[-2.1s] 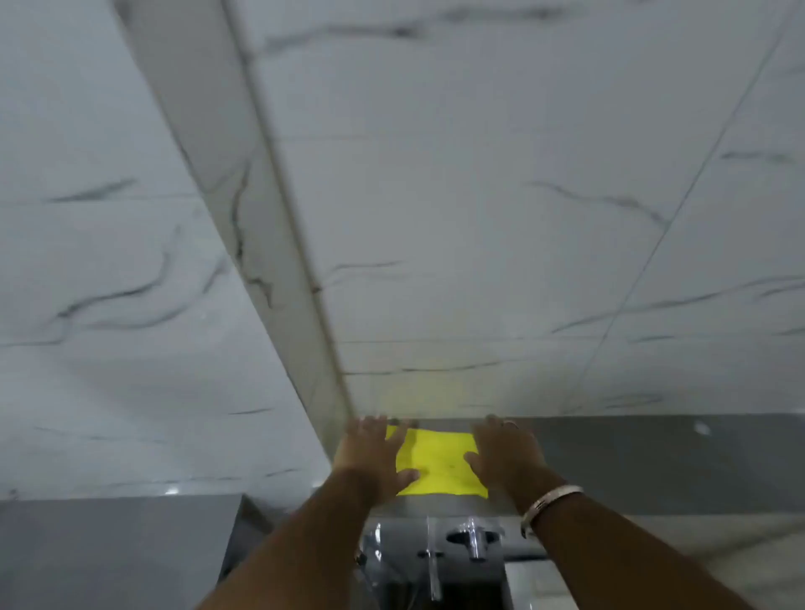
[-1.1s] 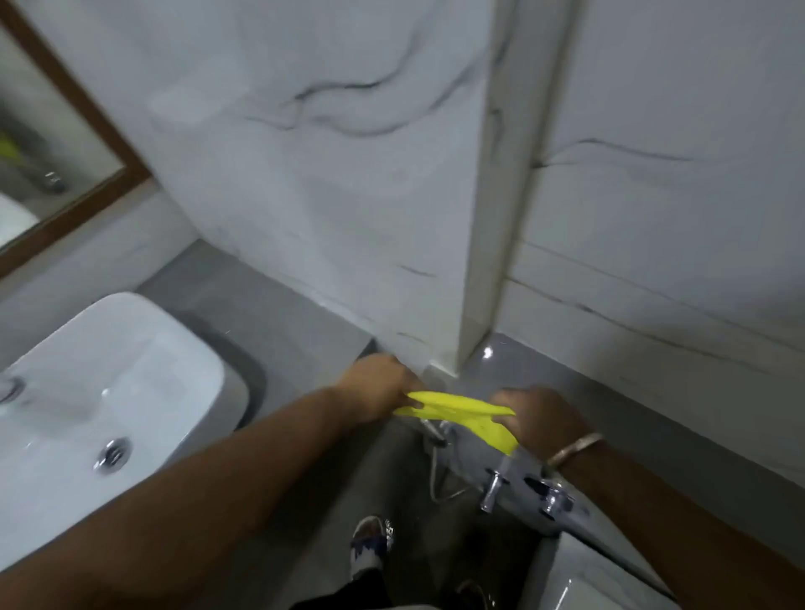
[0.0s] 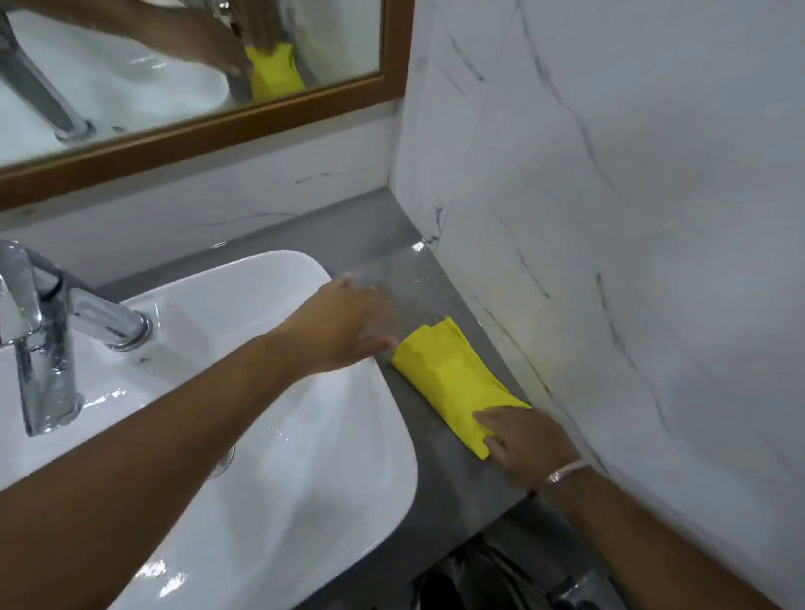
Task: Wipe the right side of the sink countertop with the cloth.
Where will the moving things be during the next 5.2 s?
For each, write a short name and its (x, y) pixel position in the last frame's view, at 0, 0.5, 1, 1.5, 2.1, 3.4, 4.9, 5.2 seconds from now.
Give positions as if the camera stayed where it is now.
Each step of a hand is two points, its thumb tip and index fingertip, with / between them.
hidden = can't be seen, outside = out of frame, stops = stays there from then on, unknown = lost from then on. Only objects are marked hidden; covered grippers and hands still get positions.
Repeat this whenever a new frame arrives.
yellow cloth: (458, 382) (455, 326) (423, 370) (458, 375) (449, 387) (481, 387) (453, 472) (485, 455)
left hand: (394, 341)/(392, 317) (398, 387)/(366, 290) (399, 389)/(372, 289) (398, 390)/(371, 290) (396, 397)/(426, 310) (400, 402)/(426, 293) (387, 423)/(359, 343) (217, 606)/(154, 527)
right hand: (486, 435)/(476, 417) (439, 346)/(435, 319) (424, 375)/(391, 361) (460, 400)/(426, 365) (427, 418)/(418, 367) (464, 412)/(450, 373) (433, 524)/(413, 471) (448, 498)/(441, 447)

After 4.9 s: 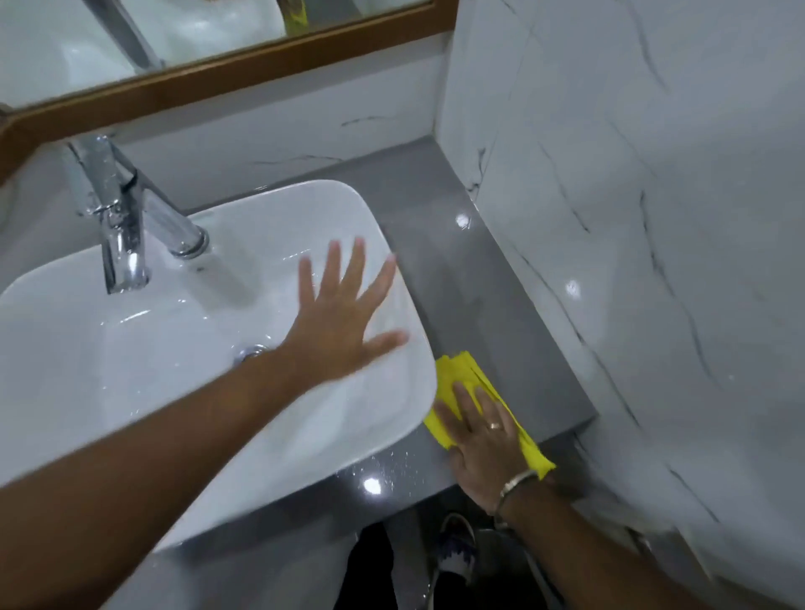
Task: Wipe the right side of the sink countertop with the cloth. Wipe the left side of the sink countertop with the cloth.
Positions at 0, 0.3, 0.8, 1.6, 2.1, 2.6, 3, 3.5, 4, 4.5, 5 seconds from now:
yellow cloth: (475, 409) (509, 397) (448, 448) (242, 556) outside (372, 487) outside outside outside (51, 604) outside
left hand: (412, 339)/(391, 266) (250, 471)/(202, 403) (140, 523)/(127, 446) (118, 528)/(98, 445) (129, 518)/(108, 440) (127, 513)/(95, 441) (119, 514)/(90, 443) outside/(210, 606) outside/(82, 598) (76, 570)/(92, 514) outside
right hand: (452, 454)/(437, 405) (468, 433)/(466, 387) (417, 483)/(421, 428) (255, 606)/(219, 538) outside/(157, 586) (341, 510)/(345, 460) (202, 560)/(215, 510) (188, 497)/(203, 427) (87, 534)/(95, 479) (50, 557)/(89, 491) (33, 566)/(77, 493)

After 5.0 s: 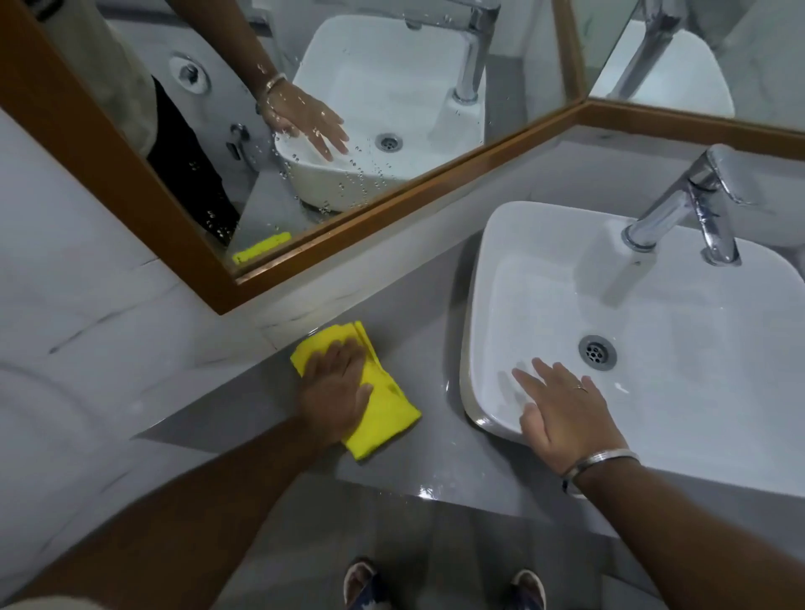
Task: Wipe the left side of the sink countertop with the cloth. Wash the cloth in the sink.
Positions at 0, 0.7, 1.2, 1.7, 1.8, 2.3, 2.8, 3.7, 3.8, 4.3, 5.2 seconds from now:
yellow cloth: (362, 387) (308, 439) (244, 440) (472, 459) (425, 444) (365, 450) (430, 462) (720, 510) (803, 476) (686, 372) (790, 373)
left hand: (365, 394)/(354, 362) (337, 431)/(319, 405) (246, 427)/(230, 409) (485, 452)/(456, 423) (435, 440)/(406, 420) (393, 443)/(354, 434) (389, 515)/(397, 449) (629, 466)/(625, 416) (664, 423)/(650, 408) (693, 385)/(687, 381) (709, 386)/(690, 345)
right hand: (532, 405)/(517, 370) (530, 405)/(519, 373) (531, 405)/(521, 374) (536, 408)/(523, 369) (538, 407)/(524, 367) (535, 407)/(524, 369) (452, 534)/(437, 467) (695, 530)/(658, 520) (742, 499)/(744, 491) (677, 347)/(670, 337) (748, 378)/(748, 344)

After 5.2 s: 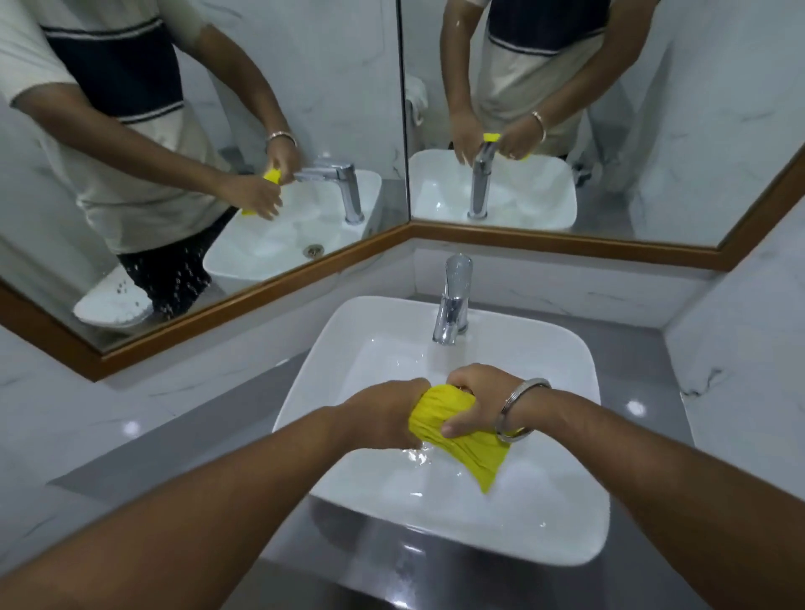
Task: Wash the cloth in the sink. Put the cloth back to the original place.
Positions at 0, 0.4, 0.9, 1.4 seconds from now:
yellow cloth: (458, 430) (417, 430) (487, 495) outside
left hand: (425, 444)/(424, 409) (399, 407)/(390, 398) (457, 446)/(459, 433) outside
right hand: (440, 435)/(452, 407) (427, 424)/(435, 405) (555, 549)/(565, 554) unknown

